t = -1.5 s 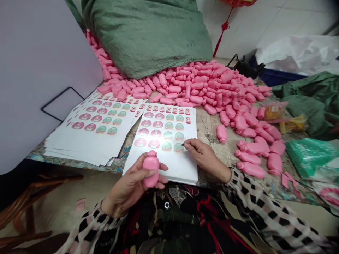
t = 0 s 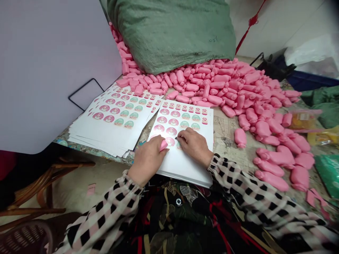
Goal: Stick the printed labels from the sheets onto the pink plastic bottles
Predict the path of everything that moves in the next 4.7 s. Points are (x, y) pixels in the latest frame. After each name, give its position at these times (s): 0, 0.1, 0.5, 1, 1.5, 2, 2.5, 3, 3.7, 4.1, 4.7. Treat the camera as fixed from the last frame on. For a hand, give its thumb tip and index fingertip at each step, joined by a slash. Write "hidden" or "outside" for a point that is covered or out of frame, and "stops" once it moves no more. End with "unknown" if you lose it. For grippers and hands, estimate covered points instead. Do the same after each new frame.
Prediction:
pink plastic bottle: (163, 145) (164, 146) (165, 146) (166, 145) (166, 146) (135, 159) (134, 160) (123, 173) (119, 174) (92, 148) (65, 124)
partly used label sheet: (180, 138) (180, 138) (180, 138) (180, 138) (180, 138) (179, 138) (180, 139) (179, 141) (169, 142) (144, 129) (123, 118)
small thin metal pick tool: (177, 138) (177, 139) (177, 140) (177, 140) (185, 136) (187, 154) (169, 158) (170, 156) (175, 161) (193, 162) (193, 162)
left hand: (167, 148)/(166, 147) (168, 148)/(164, 146) (169, 149)/(164, 144) (170, 149)/(165, 144) (168, 150)/(166, 142) (147, 158)/(142, 150) (147, 159)/(143, 152) (138, 167)/(131, 162) (138, 167)/(124, 162) unknown
right hand: (179, 139)/(179, 139) (179, 138)/(178, 139) (179, 139)/(178, 140) (180, 140)/(178, 141) (186, 136)/(185, 137) (191, 156)/(186, 153) (172, 159)/(172, 160) (172, 156)/(173, 157) (170, 165)/(172, 161) (189, 165)/(188, 162) (187, 164)/(186, 164)

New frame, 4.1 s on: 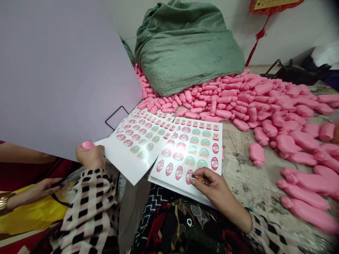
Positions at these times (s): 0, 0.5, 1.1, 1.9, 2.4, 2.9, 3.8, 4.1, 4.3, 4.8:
pink plastic bottle: (116, 160) (102, 141) (157, 185) (148, 197) (143, 203) (139, 211) (136, 236) (138, 207) (151, 221) (145, 199)
partly used label sheet: (157, 145) (141, 135) (138, 137) stops
small thin metal pick tool: (197, 178) (197, 178) (215, 179) (213, 180) (212, 180) (211, 180) (211, 181) (211, 180) (211, 181) hidden
clear plastic bag with black rim: (124, 208) (124, 208) (124, 208) (124, 208) (124, 208) (124, 208) (124, 208) (111, 204) (117, 203) (115, 192)
right hand: (192, 180)/(192, 178) (191, 179)/(192, 180) (210, 182)/(211, 177) (209, 185)/(210, 180) (208, 185)/(208, 181) (207, 184)/(208, 180) (207, 185)/(208, 181) (207, 185)/(208, 182) (207, 185)/(208, 182) (194, 196)/(194, 189)

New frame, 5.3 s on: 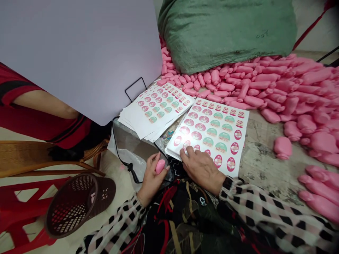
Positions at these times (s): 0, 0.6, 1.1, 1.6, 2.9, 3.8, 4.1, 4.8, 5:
pink plastic bottle: (160, 167) (162, 168) (168, 161) (171, 167) (225, 134) (232, 130) stops
small thin metal pick tool: hidden hidden hidden hidden (237, 144) (244, 131) stops
left hand: (167, 166)/(161, 152) (168, 168)/(161, 152) (168, 165)/(169, 150) (170, 172)/(173, 155) (219, 123)/(224, 126) (236, 135)/(233, 132) (237, 136)/(234, 131) (234, 138)/(237, 129) (234, 137)/(238, 127)
right hand: (186, 161)/(181, 152) (183, 160)/(175, 150) (186, 158)/(175, 148) (180, 160)/(174, 151) (231, 145)/(233, 138) (249, 131)/(245, 133) (248, 133)/(245, 134) (245, 132)/(245, 136) (243, 131)/(245, 136)

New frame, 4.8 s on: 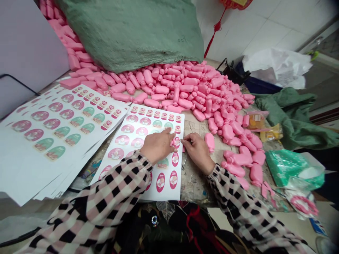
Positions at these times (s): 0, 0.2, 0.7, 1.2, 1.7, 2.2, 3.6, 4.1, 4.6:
pink plastic bottle: (172, 143) (173, 142) (172, 142) (158, 148) (161, 159) (161, 160) (30, 206) hidden hidden
oval pink label: (176, 143) (176, 142) (177, 142) (174, 150) (164, 163) (162, 163) (24, 208) hidden hidden
small thin metal pick tool: (183, 140) (183, 140) (185, 141) (181, 148) (172, 156) (170, 157) (182, 156) (223, 134) hidden
clear plastic bag with black rim: (29, 220) (29, 220) (29, 220) (29, 220) (29, 220) (29, 220) (29, 220) (29, 220) outside
left hand: (175, 149)/(177, 137) (175, 148)/(177, 135) (176, 151)/(177, 134) (154, 126)/(171, 135) (154, 135)/(173, 142) (153, 137)/(174, 142) (30, 213)/(61, 176) unknown
right hand: (183, 140)/(184, 142) (181, 139)/(184, 143) (184, 140)/(185, 144) (181, 149)/(184, 149) (173, 160)/(176, 161) (172, 159)/(175, 161) (182, 164)/(181, 155) (222, 137)/(222, 136) (205, 142)/(211, 135)

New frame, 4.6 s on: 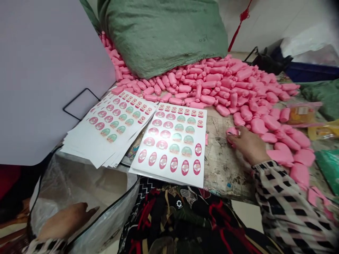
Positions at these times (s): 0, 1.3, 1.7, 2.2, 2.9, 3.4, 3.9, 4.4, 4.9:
pink plastic bottle: (233, 133) hidden hidden hidden (181, 146) (184, 152) (184, 153) (186, 164) (181, 149)
oval pink label: (198, 149) (198, 149) (198, 149) (198, 149) (203, 145) (186, 152) (187, 151) (190, 177) (182, 174)
small thin metal pick tool: hidden (205, 146) (205, 149) (203, 148) (208, 144) (193, 149) (193, 148) hidden hidden
clear plastic bag with black rim: (82, 194) (85, 178) stops
left hand: (98, 201)/(87, 211) (196, 157)/(194, 141) (197, 157)/(195, 140) (198, 159)/(199, 139) (185, 130)/(189, 133) (174, 128)/(192, 136) (176, 130)/(195, 139) (188, 138)/(194, 146) (179, 136)/(188, 134)
right hand: (230, 135)/(237, 129) (208, 147)/(207, 147) (207, 149)/(206, 150) (204, 147)/(207, 151) (207, 146)/(211, 148) (193, 151)/(198, 153) (193, 149)/(197, 151) (194, 174)/(197, 172) (187, 174)/(191, 171)

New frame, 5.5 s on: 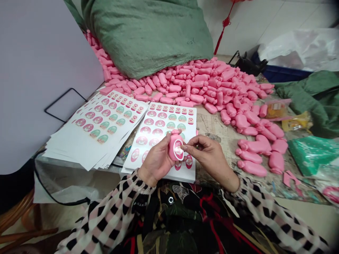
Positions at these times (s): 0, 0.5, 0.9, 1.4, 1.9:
left hand: (169, 133)/(180, 131) (172, 133)/(180, 132) (171, 134)/(179, 133) (184, 147)/(182, 133) (185, 157)/(183, 138)

